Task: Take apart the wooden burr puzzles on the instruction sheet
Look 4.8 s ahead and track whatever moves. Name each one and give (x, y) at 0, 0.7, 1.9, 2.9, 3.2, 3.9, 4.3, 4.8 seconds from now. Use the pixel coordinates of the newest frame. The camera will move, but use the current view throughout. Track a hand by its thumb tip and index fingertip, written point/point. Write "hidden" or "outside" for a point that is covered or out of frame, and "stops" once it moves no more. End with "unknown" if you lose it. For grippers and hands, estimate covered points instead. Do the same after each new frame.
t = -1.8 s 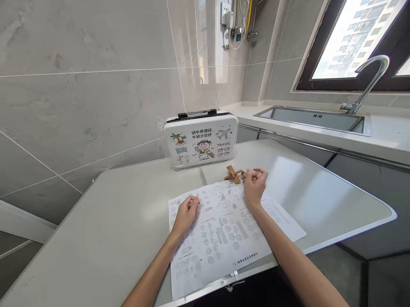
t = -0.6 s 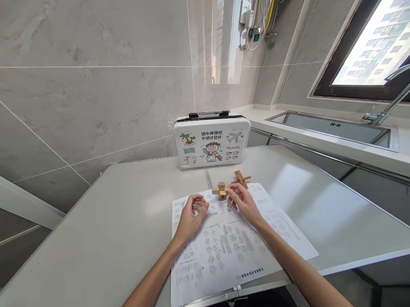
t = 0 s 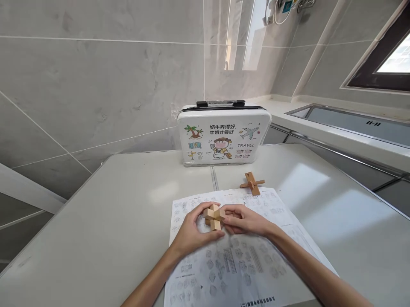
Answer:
light wooden burr puzzle: (215, 217) (213, 212) (213, 205) (209, 202) (200, 194) (211, 204) (212, 203) (215, 203)
left hand: (225, 233)/(219, 207) (223, 227)/(216, 206) (213, 220)/(213, 205) (206, 210)/(210, 210) (198, 200)/(200, 209) (211, 211)/(211, 219) (211, 207)/(214, 211) (210, 206)/(214, 211)
right hand: (221, 219)/(222, 224) (220, 219)/(218, 217) (222, 212)/(218, 208) (220, 218)/(216, 205) (218, 228)/(209, 205) (220, 216)/(217, 212) (219, 218)/(222, 219) (220, 219)/(223, 221)

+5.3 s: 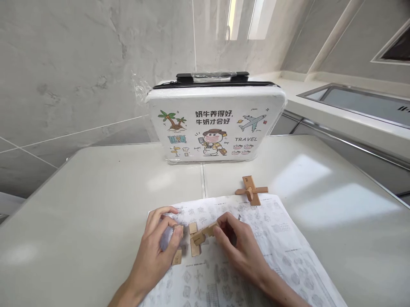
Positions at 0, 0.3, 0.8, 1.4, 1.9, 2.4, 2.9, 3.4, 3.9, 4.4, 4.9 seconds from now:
light wooden burr puzzle: (193, 240) (193, 243) (192, 242) (180, 236) (162, 217) (159, 213) (157, 208) stops
brown wooden cross puzzle with flat slats: (251, 191) (251, 191) (251, 191) (251, 191) (251, 191) (251, 191) (250, 189) (233, 196) (209, 234) stops
left hand: (179, 226)/(179, 237) (184, 227)/(178, 238) (195, 246)/(194, 222) (189, 236)/(192, 217) (172, 221)/(173, 200) (177, 218)/(176, 199) (217, 236)/(221, 237) (202, 220)/(208, 218) (196, 276)/(215, 215) (211, 274)/(207, 212) (210, 279)/(208, 215)
right hand: (215, 226)/(221, 239) (213, 235)/(221, 246) (208, 232)/(204, 232) (210, 234)/(204, 229) (213, 223)/(210, 226) (220, 210)/(218, 215) (248, 187)/(235, 196) (233, 205)/(238, 233) (218, 246)/(226, 272) (217, 234)/(218, 256) (214, 234)/(215, 259)

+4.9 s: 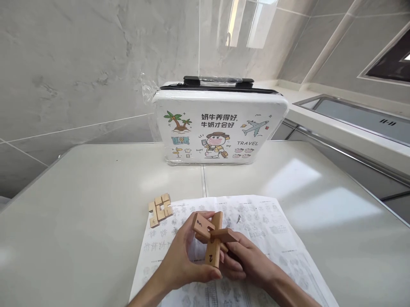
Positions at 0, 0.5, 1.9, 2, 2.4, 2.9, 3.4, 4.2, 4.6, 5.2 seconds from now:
brown wooden cross puzzle with flat slats: (214, 236) (217, 221) (223, 222) (222, 225) (222, 230) (225, 229) (225, 228) (225, 226) (226, 225) (217, 216)
left hand: (218, 281)/(212, 217) (216, 246)/(211, 227) (201, 222)/(200, 221) (200, 222)/(200, 215) (207, 234)/(213, 218) (209, 234)/(214, 222) (208, 232)/(212, 223) (210, 233)/(211, 225) (210, 234)/(211, 224) (197, 218)/(195, 209)
right hand: (220, 236)/(220, 261) (227, 221)/(231, 254) (238, 213)/(236, 229) (238, 217)/(231, 223) (237, 228)/(216, 214) (234, 221)/(224, 215) (233, 218)/(224, 211) (234, 220)/(223, 210) (235, 221)/(227, 212) (234, 213)/(229, 204)

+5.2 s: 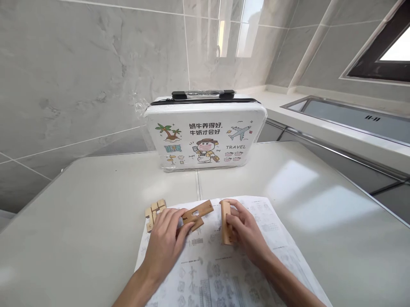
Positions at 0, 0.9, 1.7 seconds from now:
brown wooden cross puzzle with flat slats: (209, 218) (202, 236) (199, 244)
left hand: (190, 221)/(188, 212) (188, 233)/(183, 236) (208, 267)/(207, 220)
right hand: (224, 214)/(221, 207) (217, 231)/(211, 219) (210, 235)/(202, 225)

